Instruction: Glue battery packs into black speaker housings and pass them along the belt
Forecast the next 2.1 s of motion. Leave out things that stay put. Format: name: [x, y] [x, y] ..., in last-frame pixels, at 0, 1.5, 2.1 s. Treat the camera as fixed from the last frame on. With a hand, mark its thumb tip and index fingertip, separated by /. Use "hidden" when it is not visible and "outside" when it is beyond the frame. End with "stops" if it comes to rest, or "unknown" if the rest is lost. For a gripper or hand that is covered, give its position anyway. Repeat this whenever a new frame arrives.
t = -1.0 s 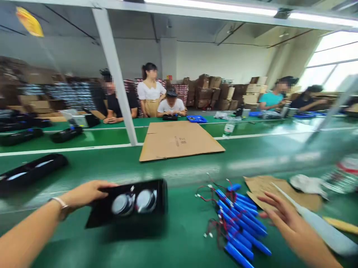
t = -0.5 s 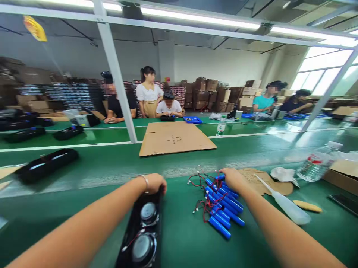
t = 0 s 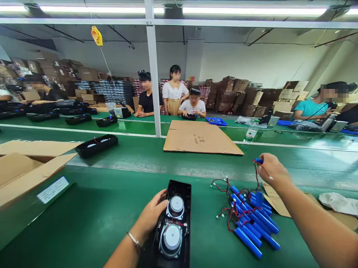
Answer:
black speaker housing: [172, 226] [177, 206] [175, 216]
blue battery pack with wires: [258, 161] [187, 165] [171, 185]
left hand: [169, 202]/[167, 191] [165, 213]/[167, 195] [165, 211]/[168, 195]
right hand: [258, 164]/[257, 158] [188, 165]/[189, 165] [175, 187]/[171, 185]

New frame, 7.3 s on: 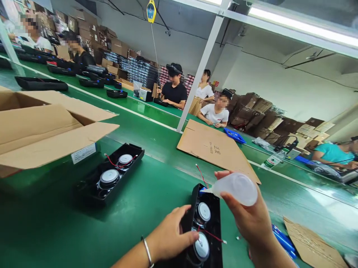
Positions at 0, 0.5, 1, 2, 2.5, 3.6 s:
black speaker housing: [202, 227] [203, 228] [202, 228] [196, 227] [197, 227] [179, 211]
blue battery pack with wires: [202, 191] [202, 191] [202, 191] [202, 191] [202, 191] [231, 199]
translucent glue squeeze bottle: [235, 188] [227, 187] [224, 190] [229, 192] [230, 187] outside
left hand: [198, 236]/[191, 208] [198, 235]/[192, 207] [197, 235]/[191, 208] [184, 226]/[190, 207] [184, 224]/[192, 209] [190, 217]/[185, 198]
right hand: [223, 192]/[229, 175] [216, 189]/[220, 176] [214, 193]/[218, 178] [220, 194]/[223, 181] [223, 190]/[226, 178] outside/[316, 257]

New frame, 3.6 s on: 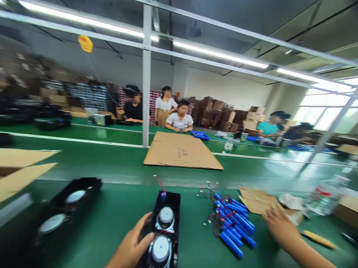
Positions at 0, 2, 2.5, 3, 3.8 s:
black speaker housing: [163, 232] [181, 139] stops
black speaker housing: [66, 211] [66, 211] [66, 211] [110, 226] [187, 253]
blue battery pack with wires: hidden hidden [234, 200] [237, 200] [223, 191]
translucent glue squeeze bottle: [292, 219] hidden [279, 222] stops
left hand: [150, 231]/[150, 215] [147, 205]/[146, 197] unknown
right hand: [268, 218]/[260, 212] [224, 177]/[221, 172] [241, 201]/[235, 196] [234, 202]/[234, 197] [225, 190]/[220, 184]

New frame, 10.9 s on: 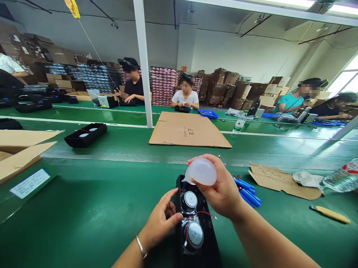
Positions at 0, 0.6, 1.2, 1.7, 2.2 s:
left hand: [182, 213]/[176, 190] [182, 213]/[176, 191] [180, 211]/[175, 191] [177, 208]/[172, 191] [175, 208]/[171, 191]

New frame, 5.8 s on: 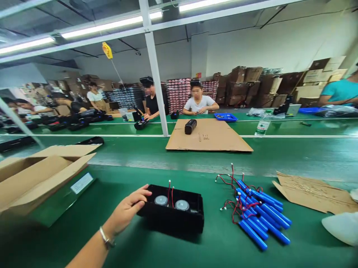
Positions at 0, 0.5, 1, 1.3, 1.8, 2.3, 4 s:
black speaker housing: [172, 209] [168, 214] [174, 205] [193, 215] [199, 215] [199, 214] hidden
blue battery pack with wires: hidden hidden [257, 194] [272, 185] [202, 176] [198, 177] [192, 174]
left hand: [144, 201]/[144, 206] [132, 215]/[124, 206] [162, 204]/[158, 194] [182, 198]/[185, 187] [191, 198]/[189, 185] [190, 198]/[189, 185] unknown

